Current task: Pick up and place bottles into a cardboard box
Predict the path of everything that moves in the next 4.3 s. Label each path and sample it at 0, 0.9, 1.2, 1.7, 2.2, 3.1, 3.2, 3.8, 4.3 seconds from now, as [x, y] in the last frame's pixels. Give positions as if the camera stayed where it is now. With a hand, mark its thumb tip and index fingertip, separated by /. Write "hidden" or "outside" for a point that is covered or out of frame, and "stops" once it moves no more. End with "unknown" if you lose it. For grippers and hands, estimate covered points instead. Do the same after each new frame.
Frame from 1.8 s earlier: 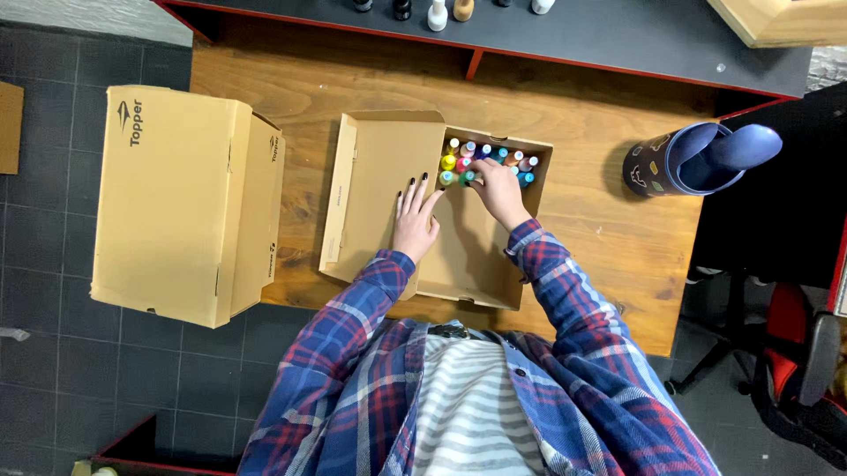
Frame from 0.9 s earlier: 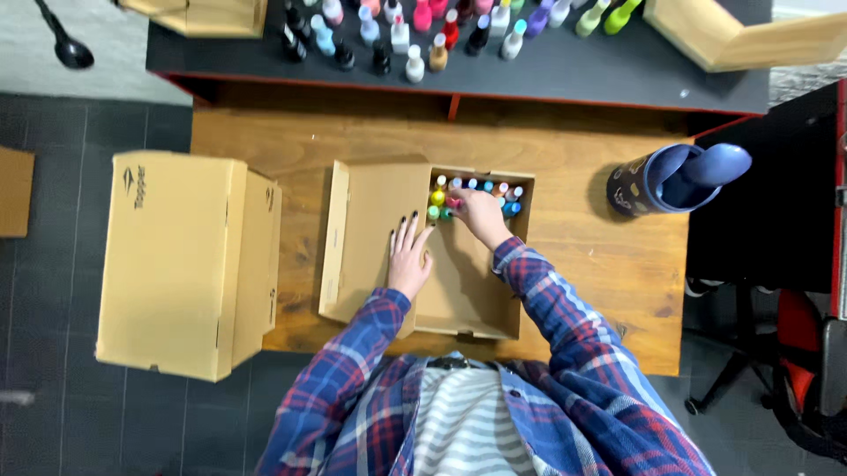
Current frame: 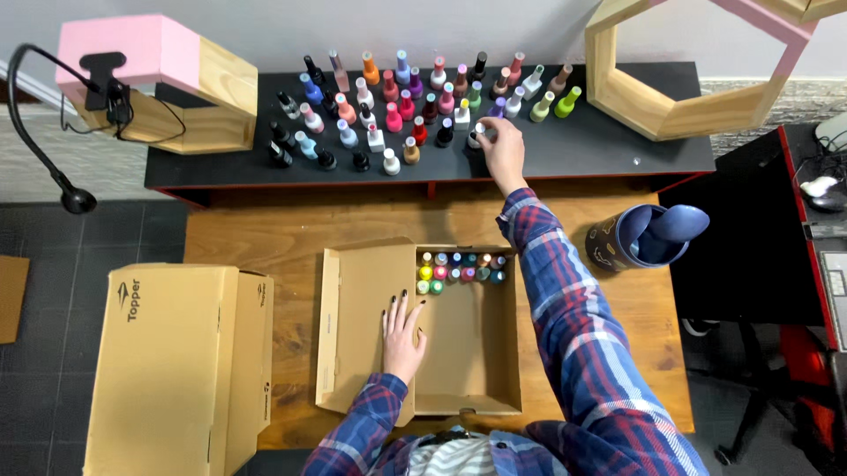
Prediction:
white polish bottle with teal top: [476, 135] [451, 287] stops
black nail polish bottle: [445, 134] [445, 134] [445, 134] [445, 134] [445, 131] [474, 284] [471, 285] stops
right hand: [478, 136]/[477, 120] [452, 297]/[447, 286] [454, 297]/[447, 286] [458, 174]/[455, 161] [445, 132]/[441, 113] [479, 293]/[474, 281] [477, 296]/[472, 285] [463, 255]/[460, 243] [417, 156]/[411, 129]

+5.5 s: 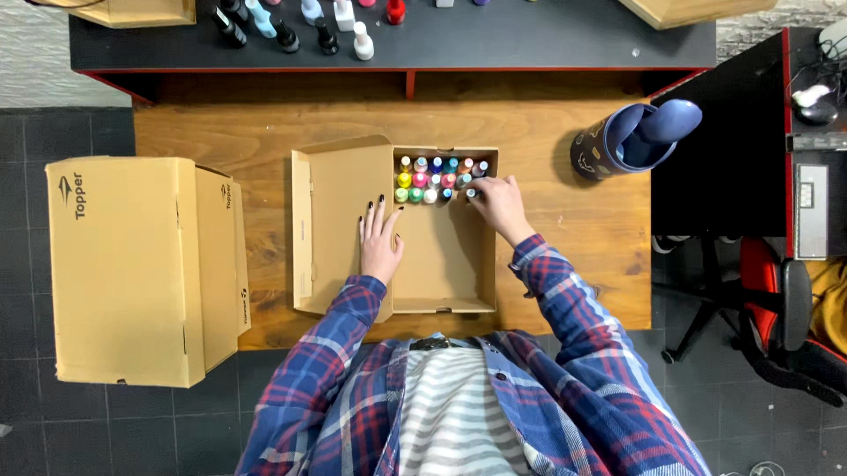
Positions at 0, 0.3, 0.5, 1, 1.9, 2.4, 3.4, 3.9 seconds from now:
white nail polish bottle: [363, 42] [363, 42] [363, 42] [363, 42] [395, 66] [477, 179] [475, 195] [475, 195]
right hand: [472, 200]/[468, 189] [465, 201]/[463, 195] [466, 196]/[461, 189] [397, 92]/[387, 77] [399, 66]/[391, 44] [477, 181]/[478, 166] [485, 188]/[482, 175] [555, 10]/outside

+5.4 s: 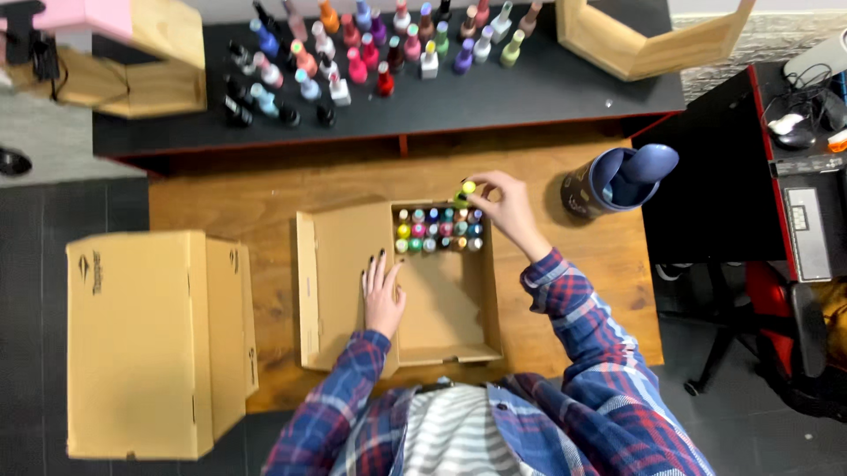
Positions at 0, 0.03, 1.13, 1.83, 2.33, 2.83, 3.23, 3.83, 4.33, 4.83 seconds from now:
lime green nail polish bottle: [464, 193] [458, 203] [404, 258] stops
pale green nail polish bottle: [512, 49] [512, 49] [512, 49] [512, 49] [512, 54] [464, 182] [430, 257] [420, 258] stops
right hand: [467, 195]/[469, 177] [460, 207]/[462, 188] [414, 256]/[406, 242] [519, 59]/[525, 42] [518, 45]/[517, 29] [463, 185]/[463, 169] [427, 267]/[423, 256] [423, 263]/[418, 252] [476, 125]/[474, 117] [475, 41]/[477, 18]

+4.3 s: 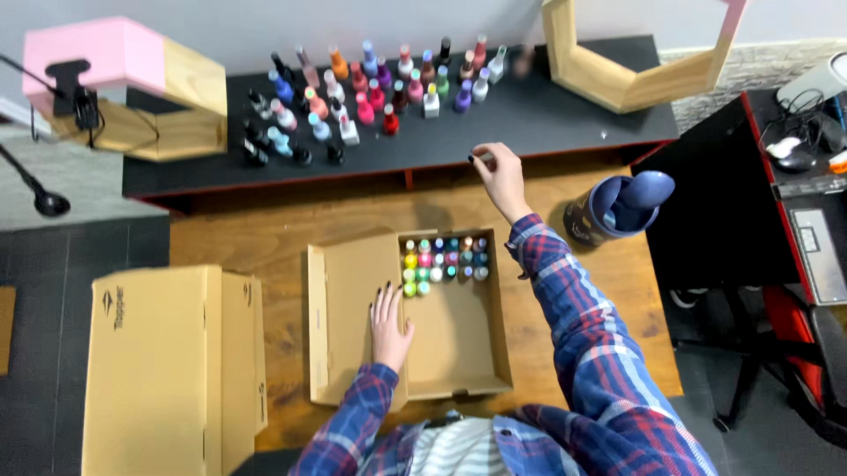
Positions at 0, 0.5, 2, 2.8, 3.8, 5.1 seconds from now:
purple nail polish bottle: [463, 97] [463, 97] [441, 288] stops
white polish bottle with lilac top: [480, 87] [480, 87] [480, 87] [480, 87] [477, 114] [454, 282]
left hand: [407, 323]/[401, 288] [404, 315]/[399, 282] [407, 324]/[402, 290] [409, 320]/[403, 285] [405, 306]/[400, 276] [410, 320]/[405, 286]
right hand: [472, 161]/[470, 154] [469, 87]/[469, 67] [442, 297]/[437, 289] [478, 151]/[478, 143] [480, 108]/[481, 97] [461, 275]/[457, 263]

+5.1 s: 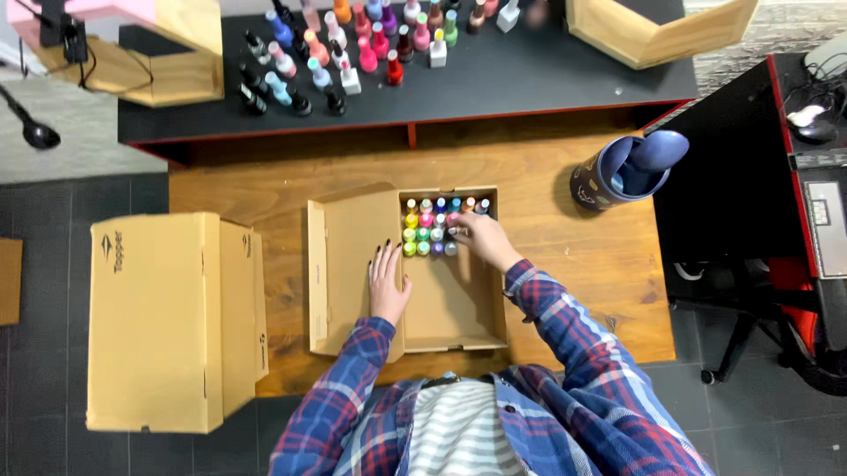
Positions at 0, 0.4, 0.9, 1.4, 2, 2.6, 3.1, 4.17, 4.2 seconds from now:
brown nail polish bottle: [536, 13] [536, 13] [536, 13] [535, 16] [519, 26] [512, 67] hidden hidden hidden
square white polish bottle: [508, 16] [508, 16] [508, 16] [508, 16] [507, 8] [498, 51] [469, 199] [466, 245] [466, 245]
right hand: [458, 237]/[453, 225] [507, 113]/[505, 101] [547, 8]/outside outside outside [509, 35]/[507, 30] [477, 202]/[476, 188] [477, 248]/[479, 244] [477, 248]/[479, 244]

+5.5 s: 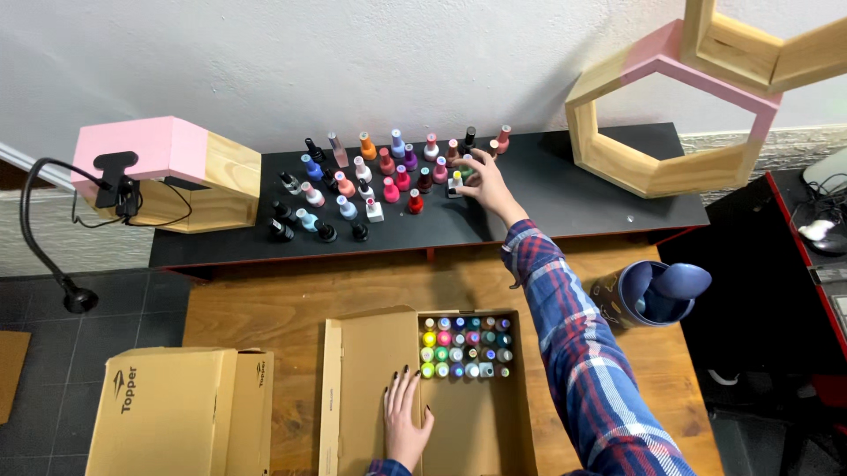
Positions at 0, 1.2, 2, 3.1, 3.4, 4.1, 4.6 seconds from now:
square white polish bottle with yellow top: [454, 185] [466, 298] [434, 407] [448, 390] stops
green nail polish bottle: [472, 177] [473, 282] [433, 391] stops
left hand: [425, 410]/[418, 376] [425, 413]/[419, 378] [427, 428]/[420, 388] [426, 426]/[422, 387] [429, 429]/[423, 389] [424, 425]/[417, 386] [421, 416]/[415, 378]
right hand: [455, 190]/[454, 161] [472, 306]/[470, 296] [437, 422]/[432, 413] [452, 405]/[447, 394] [450, 401]/[445, 388] [432, 236]/[429, 227] [411, 199]/[411, 189]

